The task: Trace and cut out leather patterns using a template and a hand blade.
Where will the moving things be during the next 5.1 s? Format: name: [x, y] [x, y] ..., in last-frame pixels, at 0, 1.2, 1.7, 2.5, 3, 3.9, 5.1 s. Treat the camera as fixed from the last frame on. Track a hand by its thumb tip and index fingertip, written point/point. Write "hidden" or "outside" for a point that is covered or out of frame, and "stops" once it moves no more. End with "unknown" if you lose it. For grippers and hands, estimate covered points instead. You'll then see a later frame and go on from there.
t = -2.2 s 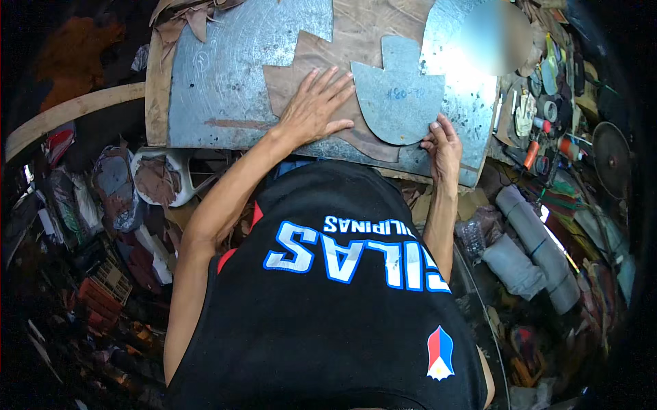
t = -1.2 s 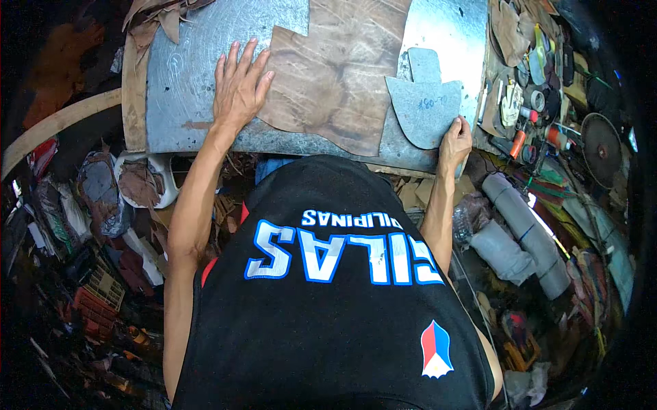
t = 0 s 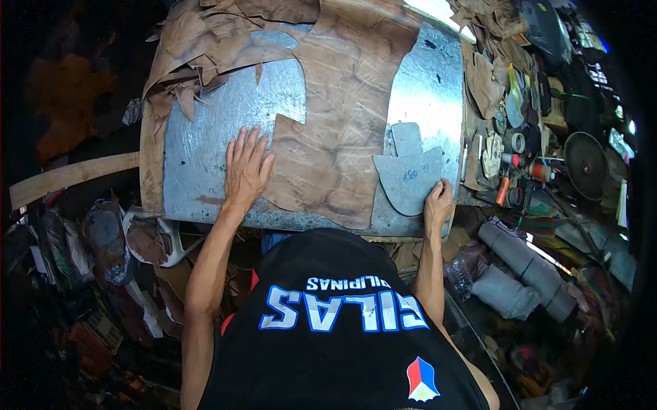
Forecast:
grey-blue pattern template: [409, 174] [430, 171] stops
long brown leather hide: [339, 123] [339, 109] [307, 140] [284, 172] [297, 142] stops
stack of cut leather pattern pieces: [485, 87] [485, 87] [485, 87] [485, 87] [485, 87] [477, 80] [453, 90]
left hand: [270, 157]/[264, 137] [266, 164]/[253, 147] [204, 214]/[190, 186] [216, 268]/[210, 257] [235, 259]/[235, 253] [229, 295]/[233, 286] [240, 267]/[237, 265]
right hand: [440, 183]/[443, 179] [385, 126]/[392, 117] [321, 197]/[316, 200] [329, 205]/[335, 211] [398, 80]/[396, 75] [483, 108]/[482, 109] [452, 131]/[451, 123]

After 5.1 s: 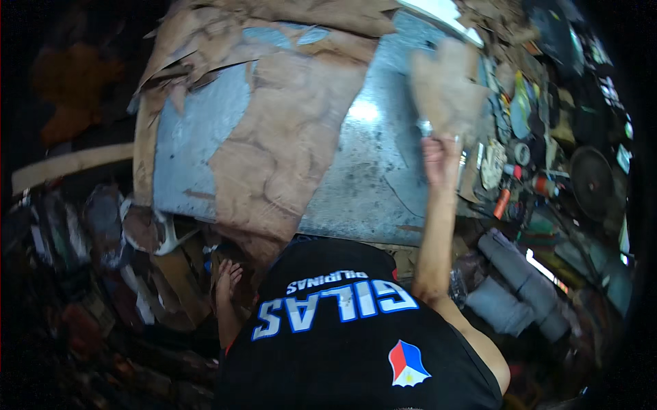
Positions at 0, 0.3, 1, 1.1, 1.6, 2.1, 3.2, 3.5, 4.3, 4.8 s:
stack of cut leather pattern pieces: [449, 92] [400, 100] [435, 98] stops
wide jagged brown leather piece: [318, 10] [318, 10] [318, 10] [318, 10] outside [372, 52] [339, 111] [298, 128] [289, 149] [292, 151]
left hand: [228, 262]/[226, 260] [222, 264]/[221, 261] [226, 237]/[234, 237] [227, 237]/[236, 237] [231, 253]/[235, 246] [185, 241]/[192, 237] [251, 176]/[260, 178] [203, 156]/[203, 150] [177, 201]/[173, 194] [205, 220]/[204, 216]
right hand: [445, 135]/[445, 127] [412, 138]/[409, 131] [382, 50]/[387, 25] [372, 43]/[371, 15] outside [460, 27]/[435, 22] [416, 132]/[425, 124] [385, 162]/[385, 160] [403, 170]/[404, 169] [373, 55]/[383, 51]

